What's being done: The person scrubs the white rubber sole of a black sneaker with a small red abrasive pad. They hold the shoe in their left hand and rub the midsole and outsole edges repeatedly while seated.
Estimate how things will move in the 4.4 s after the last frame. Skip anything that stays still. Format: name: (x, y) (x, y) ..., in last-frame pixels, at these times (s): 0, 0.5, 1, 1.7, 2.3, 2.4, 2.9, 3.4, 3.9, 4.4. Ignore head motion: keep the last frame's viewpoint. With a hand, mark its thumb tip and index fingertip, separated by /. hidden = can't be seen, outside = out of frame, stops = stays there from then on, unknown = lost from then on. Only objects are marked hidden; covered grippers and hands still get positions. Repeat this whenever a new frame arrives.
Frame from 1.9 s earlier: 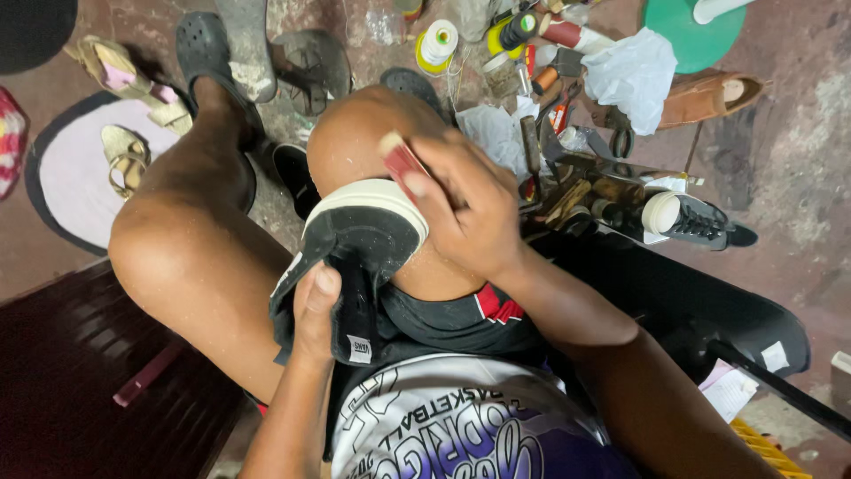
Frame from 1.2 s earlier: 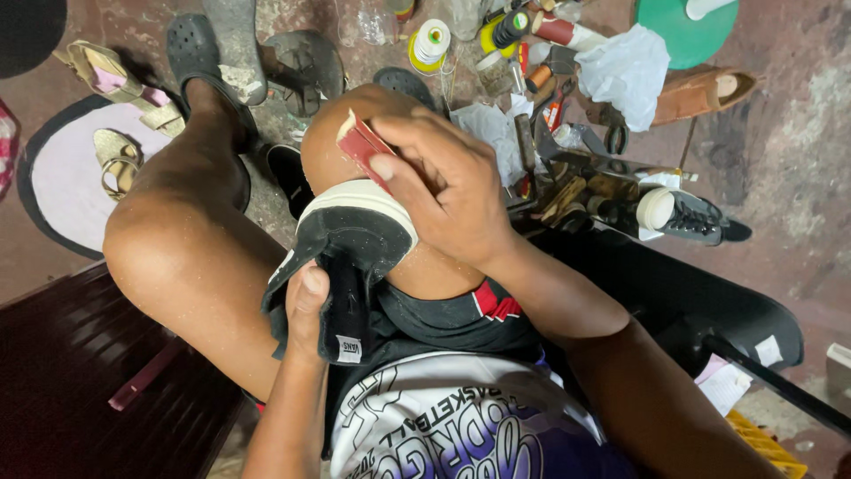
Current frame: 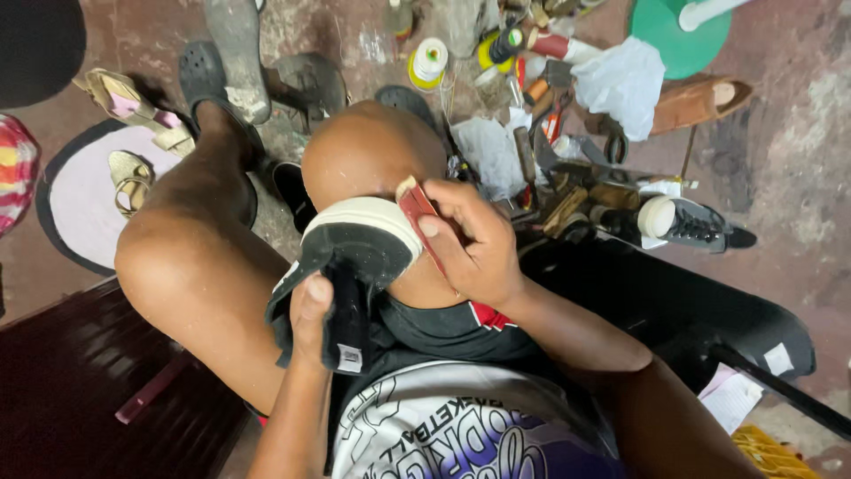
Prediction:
black sneaker with white sole: (339, 270) (318, 278) (337, 264) (334, 261) (332, 259) (333, 258) (327, 273) (329, 250) stops
red abrasive pad: (428, 229) (425, 156) (400, 188) (433, 234) (424, 217) (435, 228) (437, 197) (394, 183) (393, 180) (391, 141)
left hand: (318, 285)/(343, 235) (255, 311)/(319, 245) (341, 284)/(360, 237) (325, 282)/(351, 228) (316, 272)/(338, 219) (324, 277)/(349, 226) (326, 318)/(334, 251) (343, 277)/(362, 246) (339, 270)/(361, 242) (339, 267)/(360, 241)
right hand: (419, 203)/(413, 168) (419, 144)/(393, 132) (399, 189)/(396, 163) (418, 222)/(410, 196) (419, 204)/(406, 181) (423, 216)/(412, 188) (429, 189)/(405, 172) (401, 200)/(393, 175) (396, 191)/(388, 166) (387, 132)/(372, 99)

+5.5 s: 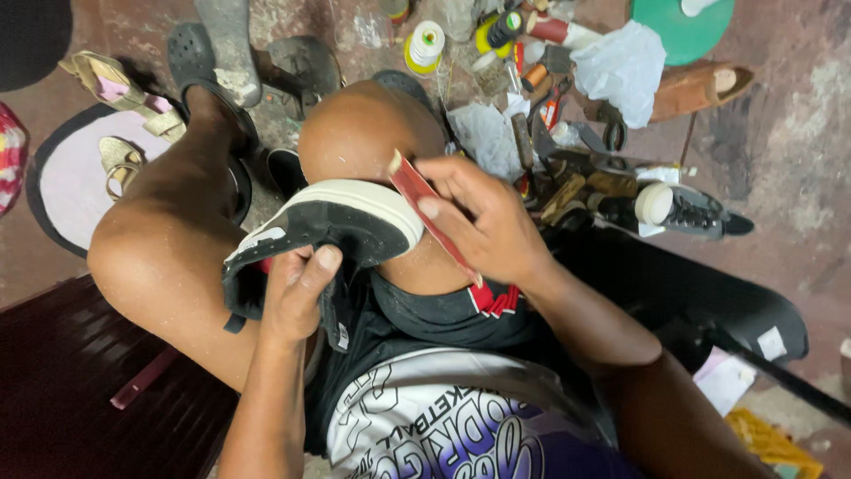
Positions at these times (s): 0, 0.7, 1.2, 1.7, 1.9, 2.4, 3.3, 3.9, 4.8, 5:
red abrasive pad: (432, 216) (409, 178) (369, 148) (483, 166) (490, 195) (479, 200) (413, 201) (431, 150) (436, 223) (409, 183)
left hand: (331, 253)/(348, 234) (327, 258)/(345, 239) (325, 255)/(350, 228) (321, 245)/(349, 228) (317, 242)/(346, 218) (324, 238)/(354, 217) (333, 231)/(357, 207) (328, 246)/(346, 223) (297, 234)/(325, 199) (317, 236)/(343, 206)
right hand: (412, 195)/(397, 160) (412, 179)/(404, 136) (384, 166)/(374, 129) (492, 171)/(460, 148) (486, 201)/(456, 185) (487, 192)/(471, 188) (414, 188)/(421, 182) (429, 117)/(408, 117) (446, 217)/(442, 204) (424, 198)/(421, 177)

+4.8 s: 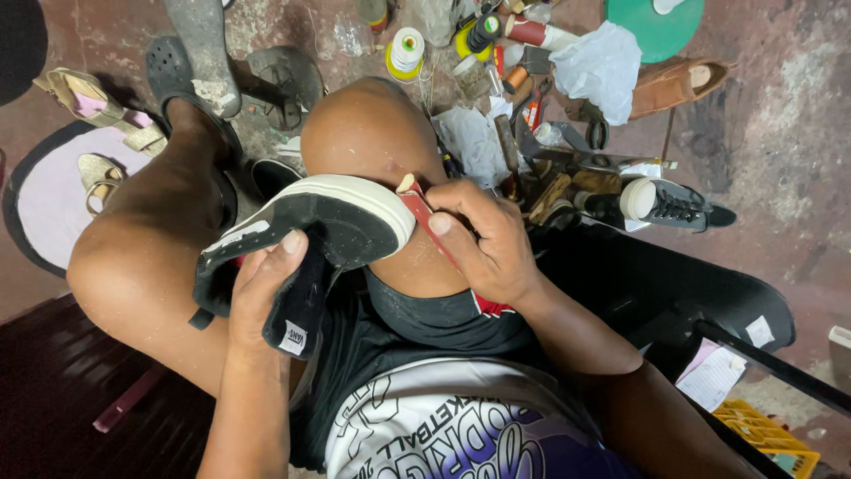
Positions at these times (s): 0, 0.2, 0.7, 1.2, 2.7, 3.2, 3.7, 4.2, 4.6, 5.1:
black sneaker with white sole: (303, 232) (307, 231) (300, 230) (289, 237) (299, 233) (302, 228) (304, 247) (297, 258) (297, 263) (284, 294)
red abrasive pad: (428, 224) (402, 184) (386, 184) (391, 203) (401, 202) (382, 175) (459, 232) (388, 223) (353, 200) (418, 243)
left hand: (292, 235)/(319, 203) (311, 237)/(336, 211) (314, 236)/(345, 220) (314, 237)/(343, 214) (317, 229)/(354, 213) (316, 234)/(345, 203) (327, 268)/(344, 237) (334, 279)/(344, 239) (344, 292)/(346, 249) (366, 310)/(351, 266)
right hand: (438, 217)/(433, 205) (416, 197)/(414, 178) (410, 204)/(409, 182) (402, 214)/(400, 191) (418, 197)/(404, 172) (403, 174)/(385, 148) (469, 227)/(465, 199) (392, 227)/(380, 203) (372, 207)/(366, 193) (405, 245)/(401, 220)

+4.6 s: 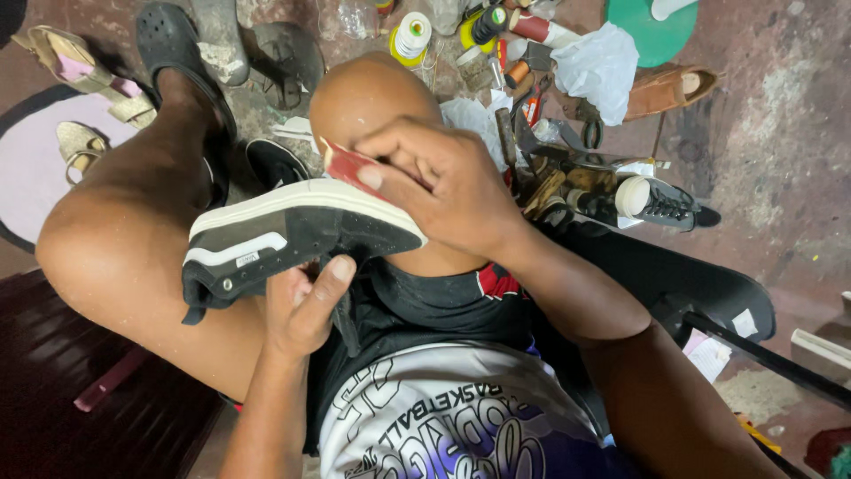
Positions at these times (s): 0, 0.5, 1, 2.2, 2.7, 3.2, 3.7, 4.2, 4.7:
black sneaker with white sole: (299, 237) (284, 269) (276, 272) (286, 265) (279, 258) (287, 257) (277, 261) (270, 265) (267, 262)
red abrasive pad: (362, 172) (428, 219) (423, 224) (445, 105) (496, 215) (367, 198) (353, 213) (344, 218) (341, 217)
left hand: (349, 268)/(350, 224) (370, 288)/(355, 242) (372, 286)/(360, 243) (357, 293)/(348, 249) (359, 293)/(357, 240) (389, 283)/(382, 236) (383, 284)/(370, 239) (377, 288)/(361, 234) (383, 293)/(379, 243)
right hand: (381, 180)/(375, 165) (415, 221)/(411, 195) (405, 226)/(391, 196) (464, 63)/(402, 92) (494, 197)/(485, 198) (378, 210)/(367, 184) (365, 214)/(348, 189) (361, 222)/(339, 196) (360, 225)/(338, 196)

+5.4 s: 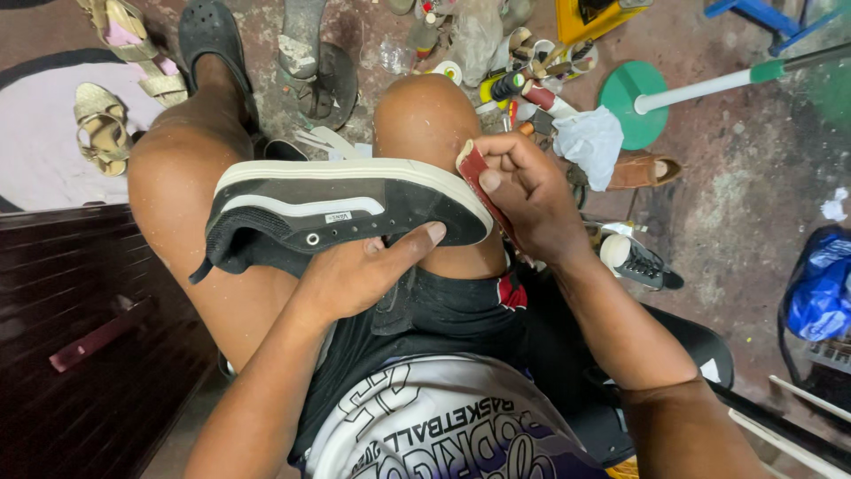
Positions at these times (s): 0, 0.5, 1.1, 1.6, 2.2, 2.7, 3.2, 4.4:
black sneaker with white sole: (343, 216) (345, 216) (341, 212) (349, 221) (287, 273) (301, 240) (283, 246) (321, 246)
red abrasive pad: (485, 189) (445, 162) (440, 176) (486, 137) (466, 180) (500, 160) (512, 110) (422, 208)
left hand: (433, 234)/(441, 226) (420, 238)/(422, 217) (433, 249)/(426, 222) (420, 258)/(423, 233) (371, 303)/(363, 265) (377, 273)/(372, 237) (352, 284)/(352, 239) outside
right hand: (479, 180)/(471, 152) (426, 187)/(424, 156) (416, 203)/(443, 178) (475, 138)/(460, 149) (458, 149)/(437, 156) (493, 130)/(477, 132) (509, 88)/(493, 90) (402, 238)/(402, 189)

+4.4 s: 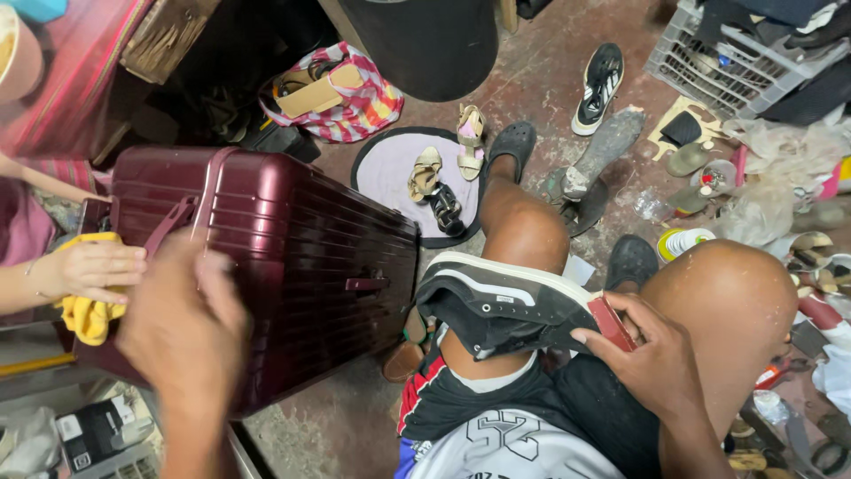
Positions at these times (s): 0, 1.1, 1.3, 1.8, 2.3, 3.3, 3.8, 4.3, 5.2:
black sneaker with white sole: (516, 303) (513, 295) (511, 300) (511, 299) (500, 311) (574, 305) (553, 295) (547, 298) (583, 292)
red abrasive pad: (612, 323) (612, 308) (611, 313) (612, 313) (600, 332) (743, 395) (665, 319) (649, 307) (698, 327)
left hand: (223, 266)/(222, 250) (180, 255)/(180, 255) (155, 250)/(152, 250) (450, 347)/(448, 346) (460, 327)/(450, 310) (611, 357)/(614, 330) (625, 369)/(623, 358) (624, 365)/(623, 355) (656, 351)/(653, 341)
right hand: (581, 335)/(603, 300) (583, 323)/(600, 293) (581, 325)/(596, 293) (582, 330)/(600, 298) (569, 344)/(588, 313) (756, 381)/(745, 380) (662, 326)/(679, 324) (654, 313)/(668, 307) (702, 342)/(704, 325)

